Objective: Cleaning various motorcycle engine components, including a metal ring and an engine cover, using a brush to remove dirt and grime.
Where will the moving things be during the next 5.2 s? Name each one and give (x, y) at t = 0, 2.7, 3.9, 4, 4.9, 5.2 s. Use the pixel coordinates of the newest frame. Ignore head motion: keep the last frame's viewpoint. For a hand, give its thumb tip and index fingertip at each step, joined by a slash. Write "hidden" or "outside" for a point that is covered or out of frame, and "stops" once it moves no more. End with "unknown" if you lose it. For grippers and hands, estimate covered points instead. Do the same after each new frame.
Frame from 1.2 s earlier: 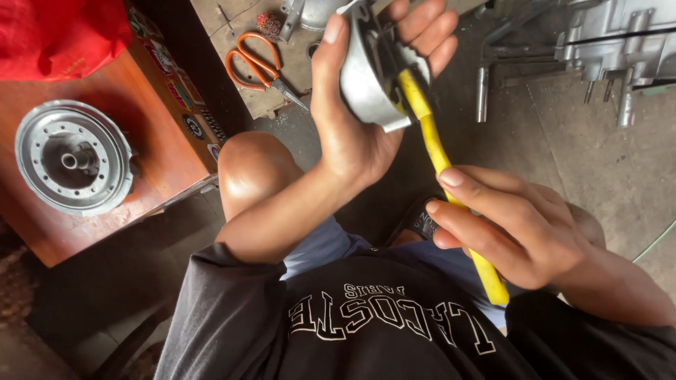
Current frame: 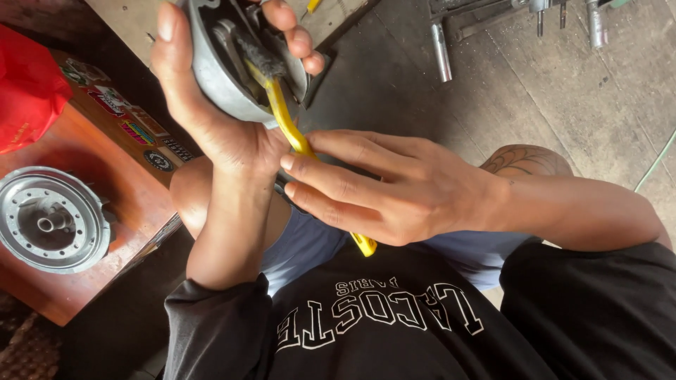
silver metal engine housing: (245, 61) hidden outside outside outside outside
yellow-handled brush: (298, 142) (436, 40) outside outside (369, 8) (397, 19)
right hand: (307, 184)/(293, 180) (469, 110)/(446, 60) outside outside (406, 49)/(413, 25) (424, 54)/(435, 36)

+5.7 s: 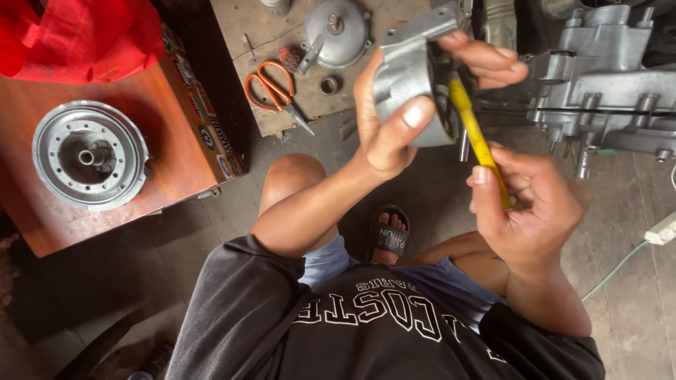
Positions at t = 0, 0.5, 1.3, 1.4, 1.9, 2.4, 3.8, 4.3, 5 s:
silver metal engine housing: (417, 78) (432, 84) (425, 81) (434, 82) (416, 66) (410, 65) (429, 75) (413, 71) (410, 75)
yellow-handled brush: (473, 131) (474, 137) (470, 141) (477, 134) (495, 115) (501, 146) (506, 121) (499, 137) (492, 118)
left hand: (417, 102)/(450, 38) (430, 102)/(467, 52) (420, 94)/(442, 47) (429, 96)/(449, 54) (369, 17)/(453, 21) (365, 9)/(457, 15) (385, 22)/(464, 29) (374, 25)/(449, 26) (367, 39)/(445, 22)
right hand: (484, 168)/(494, 160) (481, 174)/(491, 165) (480, 177)/(488, 170) (482, 175)/(490, 169) (509, 159)/(514, 134) (529, 166)/(528, 145) (527, 156)/(527, 134) (520, 161)/(520, 142) (512, 154)/(500, 129)

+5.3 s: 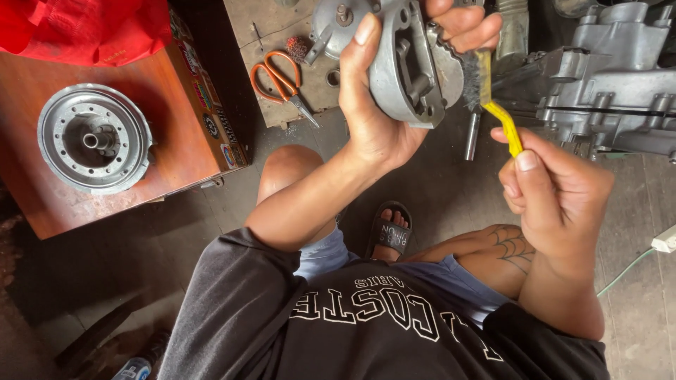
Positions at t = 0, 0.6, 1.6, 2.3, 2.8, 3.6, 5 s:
silver metal engine housing: (412, 63) (412, 69) (413, 69) (401, 63) (410, 59) (418, 67) (439, 87)
yellow-handled brush: (501, 116) (498, 122) (502, 139) (481, 125) (486, 119) (473, 131) (482, 127)
left hand: (367, 24)/(451, 8) (369, 29)/(448, 13) (373, 31)/(450, 17) (350, 19)/(422, 11) (367, 24)/(427, 21) (400, 46)/(441, 24) (418, 66)/(461, 42)
right hand: (523, 155)/(500, 132) (519, 156)/(503, 132) (525, 167)/(510, 145) (501, 164)/(498, 140) (504, 156)/(499, 131) (498, 161)/(496, 134) (498, 166)/(502, 136)

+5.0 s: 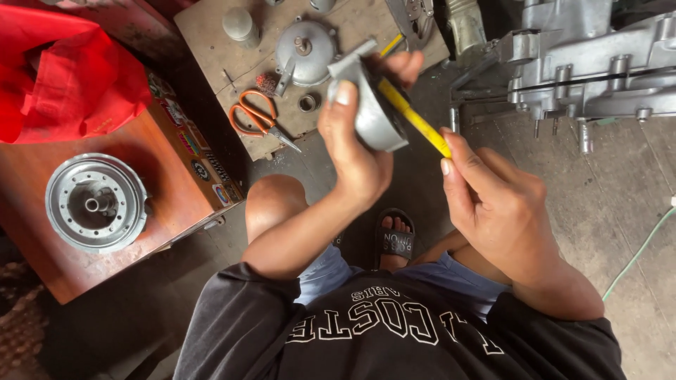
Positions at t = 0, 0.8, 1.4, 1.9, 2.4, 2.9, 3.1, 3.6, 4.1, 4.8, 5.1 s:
silver metal engine housing: (370, 101) (364, 96) (366, 96) (363, 97) (362, 101) (343, 90) (361, 109) (358, 101) (358, 97) (344, 97) (345, 94)
yellow-handled brush: (425, 129) (416, 124) (419, 126) (425, 126) (419, 125) (413, 130) (422, 130) (420, 128) (422, 124) (417, 135) (414, 140)
left hand: (343, 88)/(380, 58) (340, 80)/(375, 56) (345, 81)/(378, 56) (344, 84)/(376, 59) (343, 85)/(369, 58) (326, 80)/(361, 52) (339, 97)/(372, 65) (337, 88)/(368, 57) (341, 85)/(372, 58) (326, 87)/(362, 53) (323, 88)/(364, 52)
right hand: (449, 162)/(444, 133) (442, 157)/(438, 128) (445, 157)/(439, 129) (446, 152)/(441, 125) (442, 151)/(435, 126) (438, 158)/(434, 131) (441, 157)/(438, 131) (442, 156)/(437, 129) (446, 155)/(442, 128) (446, 169)/(439, 140) (444, 174)/(435, 144)

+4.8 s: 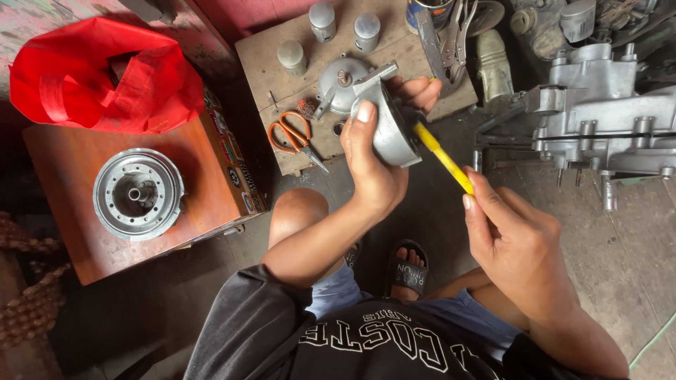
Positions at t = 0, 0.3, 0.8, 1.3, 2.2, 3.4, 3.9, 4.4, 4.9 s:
silver metal engine housing: (389, 120) (390, 118) (374, 100) (414, 129) (413, 136) (409, 133) (394, 124) (399, 124) (413, 135)
yellow-handled brush: (448, 163) (444, 166) (484, 169) (472, 152) (475, 167) (458, 180) (452, 183) (456, 171) (463, 165)
left hand: (375, 110)/(409, 86) (371, 110)/(410, 86) (332, 72)/(393, 65) (380, 82)/(443, 93) (397, 92)/(455, 104) (383, 89)/(454, 96) (358, 84)/(428, 83) (371, 90)/(437, 88) (381, 100)/(444, 96)
right hand: (472, 196)/(468, 169) (469, 201)/(463, 173) (498, 199)/(499, 175) (495, 177)/(472, 175) (489, 187)/(471, 188) (477, 204)/(465, 219) (473, 203)/(462, 221) (476, 195)/(464, 214) (478, 194)/(463, 209)

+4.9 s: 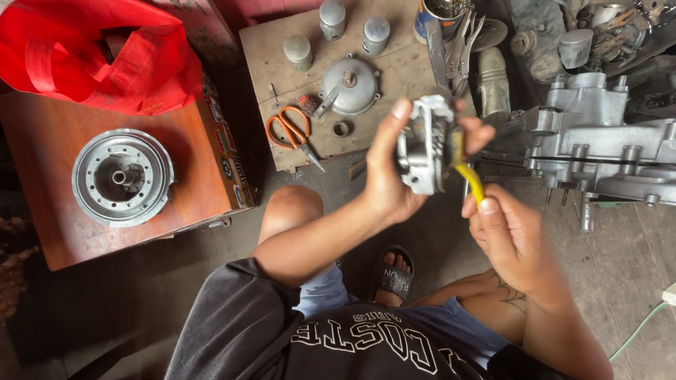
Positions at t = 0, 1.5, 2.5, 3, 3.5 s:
silver metal engine housing: (428, 142) (437, 150) (421, 124) (429, 132) (376, 115)
yellow-handled brush: (470, 176) (478, 173) (462, 174) (466, 166) (462, 162)
left hand: (400, 104)/(463, 106) (409, 111)/(470, 122) (397, 90)/(460, 100) (407, 96)/(460, 111) (383, 93)/(383, 94)
right hand: (484, 206)/(466, 220) (494, 201)/(472, 219) (483, 198)/(468, 219) (482, 191)/(466, 212) (482, 182)/(470, 199)

